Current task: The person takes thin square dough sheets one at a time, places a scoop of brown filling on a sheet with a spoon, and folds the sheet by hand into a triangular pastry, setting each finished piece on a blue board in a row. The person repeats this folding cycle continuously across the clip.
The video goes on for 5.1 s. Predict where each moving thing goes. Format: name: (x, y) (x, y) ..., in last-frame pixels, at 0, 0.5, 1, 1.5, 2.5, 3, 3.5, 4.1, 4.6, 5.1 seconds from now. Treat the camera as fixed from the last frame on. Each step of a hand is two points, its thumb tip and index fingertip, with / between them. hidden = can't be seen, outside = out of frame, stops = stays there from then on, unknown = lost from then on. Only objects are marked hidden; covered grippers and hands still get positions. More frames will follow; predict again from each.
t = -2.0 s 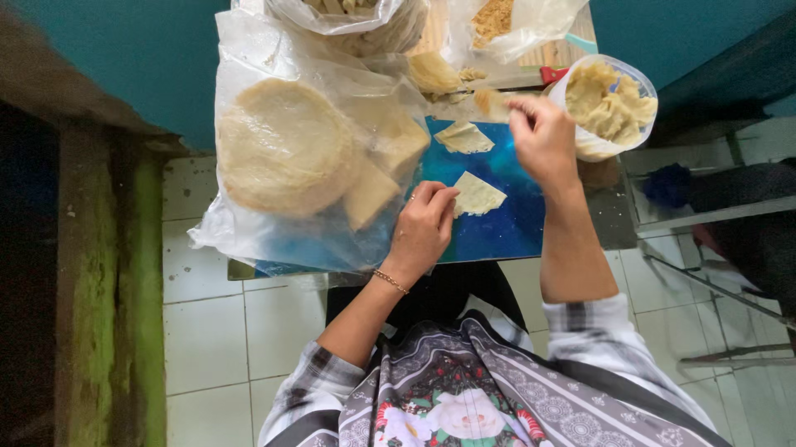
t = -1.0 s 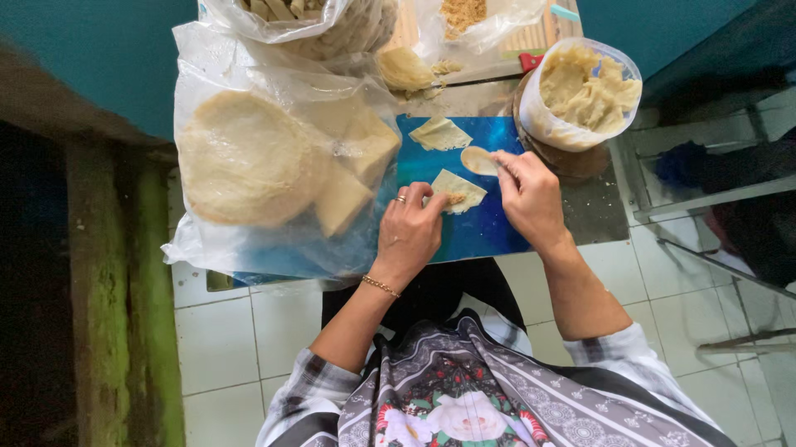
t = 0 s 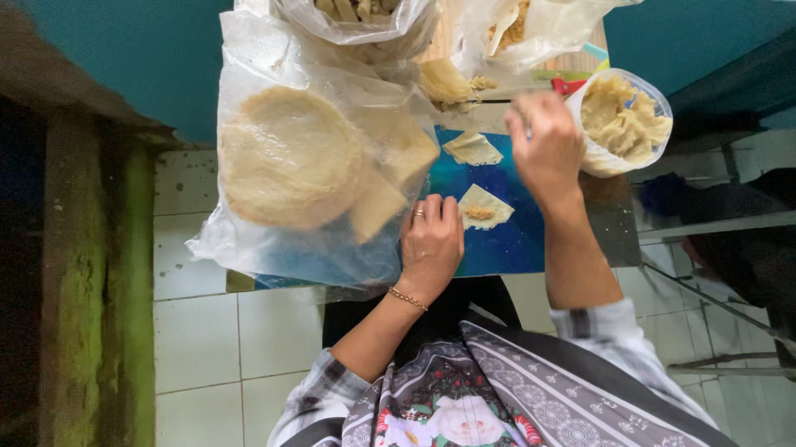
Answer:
thin dough sheet: (484, 209) (467, 205) (470, 204) (465, 198) (465, 224) (469, 222) (468, 229) (475, 225) stops
left hand: (458, 213)/(450, 213) (443, 213)/(437, 210) (457, 224)/(456, 211) (456, 218)/(456, 214) (461, 246)/(463, 239) (460, 230)/(458, 230) (457, 238)/(461, 233) stops
right hand: (513, 121)/(518, 108) (483, 209)/(495, 206) (478, 213)/(489, 199) (467, 229)/(467, 208) (469, 233)/(472, 228) (469, 235)/(471, 229) (490, 232)/(465, 217) (596, 172)/(604, 162) (477, 249)/(463, 213) (599, 175)/(611, 158)

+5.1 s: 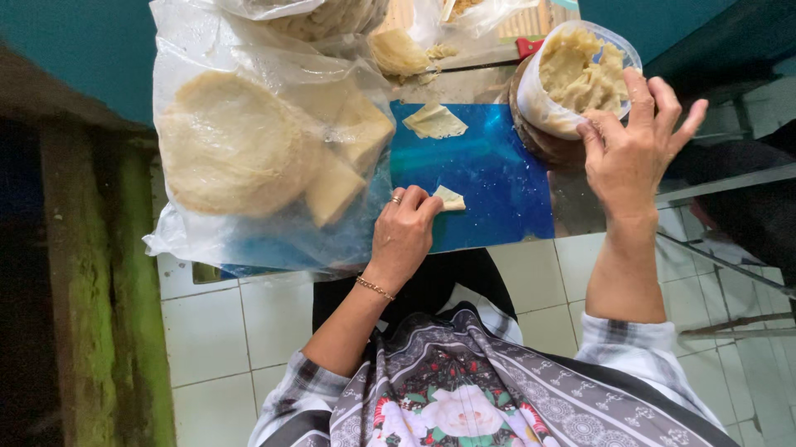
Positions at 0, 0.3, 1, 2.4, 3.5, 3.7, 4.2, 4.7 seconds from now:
thin dough sheet: (434, 122) (434, 122) (434, 122) (434, 122) (452, 181) (460, 184) (463, 182) (456, 185)
left hand: (432, 211)/(436, 208) (430, 213)/(436, 209) (428, 216)/(436, 211) (437, 175)/(444, 155) (431, 179)/(432, 171) (432, 194)/(446, 180) (436, 198)/(444, 171) (444, 218)/(450, 193)
right hand: (580, 138)/(592, 119) (568, 130)/(575, 124) (479, 186)/(449, 174) outside/(469, 1) (474, 176)/(479, 168) (552, 141)/(565, 116) (564, 127)/(575, 118) (478, 181)/(453, 165)

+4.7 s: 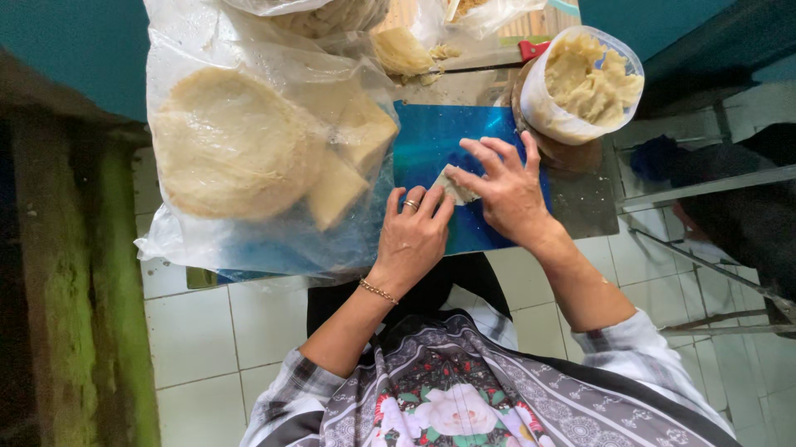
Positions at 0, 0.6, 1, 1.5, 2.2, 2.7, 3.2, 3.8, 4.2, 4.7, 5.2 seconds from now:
white plastic spoon: (453, 10) outside (471, 6) outside (472, 170) (470, 180) (485, 108) outside stops
thin dough sheet: (455, 186) (462, 188) (468, 191) (468, 189) (458, 187) (454, 187) (462, 186) (466, 187) (451, 185) (445, 181) (442, 176)
left hand: (442, 220)/(449, 195) (442, 227)/(447, 202) (451, 233)/(453, 208) (450, 226)/(453, 205) (428, 195)/(438, 175) (432, 207)/(448, 185) (439, 207)/(445, 177) (437, 192)/(432, 195) (433, 191)/(425, 187) (437, 204)/(436, 187) (433, 191)/(433, 192)
right hand: (476, 182)/(452, 166) outside outside outside (493, 166)/(494, 161) (491, 180)/(485, 174) (511, 117)/(510, 113) (493, 18)/outside (472, 190)/(482, 186) (450, 203)/(460, 180) (447, 197)/(444, 185)

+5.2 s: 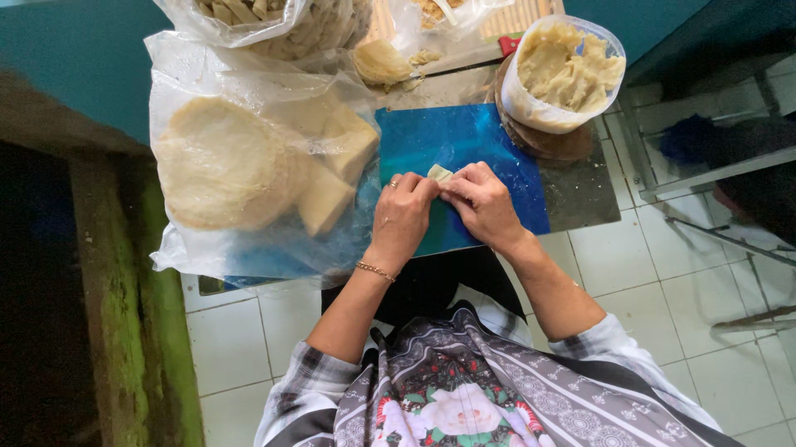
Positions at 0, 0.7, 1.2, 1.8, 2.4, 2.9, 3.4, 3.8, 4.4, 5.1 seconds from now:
thin dough sheet: (439, 176) (438, 183) (441, 180) (442, 144) hidden hidden hidden hidden hidden hidden
small stack of dough sheets: hidden hidden hidden hidden hidden (408, 49) (437, 65) (419, 162) (418, 183) (425, 179)
thin dough sheet: hidden hidden hidden hidden hidden hidden hidden hidden (468, 117) (445, 123)
left hand: (432, 193)/(433, 193) (439, 197)/(434, 197) (436, 190)/(436, 184) (427, 181)/(427, 161) (446, 187)/(450, 172) (442, 187)/(446, 173) (424, 170)/(425, 154) (421, 172)/(422, 163) (413, 184)/(412, 177) (417, 189)/(418, 171)
right hand: (447, 197)/(443, 186) (446, 191)/(451, 186) (443, 190)/(446, 182) (443, 145)/(445, 134) (398, 21)/(401, 15) (411, 41)/(417, 37) (450, 70)/(450, 69) (432, 192)/(433, 169) (481, 125)/(480, 114) (471, 147)/(463, 148)

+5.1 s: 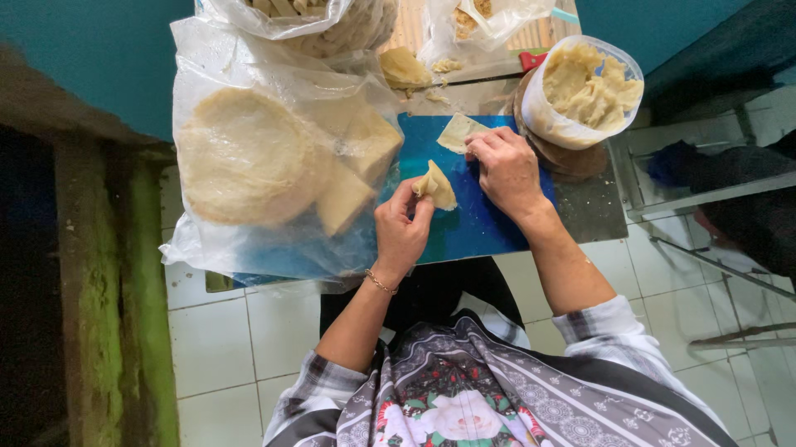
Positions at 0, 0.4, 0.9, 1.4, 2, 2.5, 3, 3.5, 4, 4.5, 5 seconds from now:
small stack of dough sheets: (435, 186) (436, 185) (435, 182) (439, 189) (438, 203) (425, 204) (428, 203) stops
thin dough sheet: hidden hidden hidden hidden (474, 193) (458, 159) (503, 146) (455, 156) (461, 153) (460, 152) (466, 155)
left hand: (427, 196)/(429, 177) (428, 193)/(429, 179) (432, 191)/(433, 177) (436, 196)/(439, 189) (430, 201)/(429, 199) (428, 203)/(425, 199) (434, 203)/(429, 200) stops
right hand: (481, 158)/(473, 158) (472, 155)/(464, 145) (442, 204)/(448, 178) (451, 205)/(453, 185) (486, 197)/(479, 190) (466, 178)/(467, 159) (516, 144)/(514, 139) (452, 179)/(463, 161) (476, 171)/(483, 166) (483, 164)/(493, 163) (486, 166)/(493, 161)

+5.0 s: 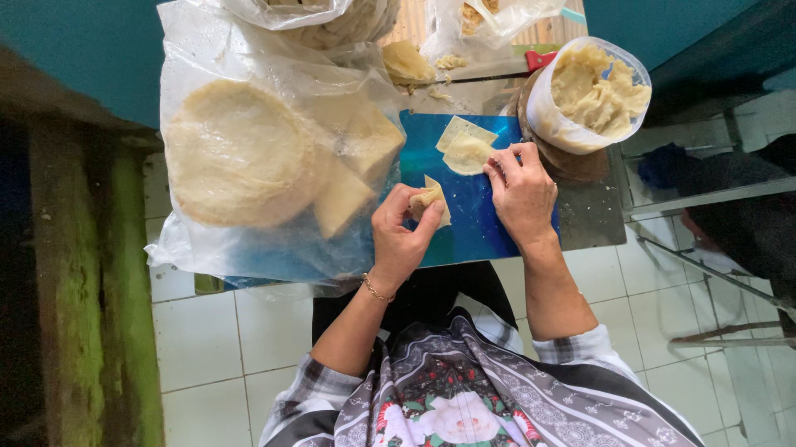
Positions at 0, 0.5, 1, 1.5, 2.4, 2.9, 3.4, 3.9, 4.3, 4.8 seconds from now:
thin dough sheet: hidden hidden hidden (516, 167) (467, 167) stops
thin dough sheet: hidden hidden hidden hidden hidden hidden hidden (465, 207) (520, 176) (474, 180)
right hand: (486, 166)/(493, 161) (470, 188)/(473, 177) (461, 207)/(460, 197) (531, 161)/(531, 155) (471, 193)/(464, 183) (471, 187)/(466, 176) (465, 205)/(470, 189) (486, 199)/(477, 195) (529, 173)/(526, 167) (466, 197)/(470, 185)

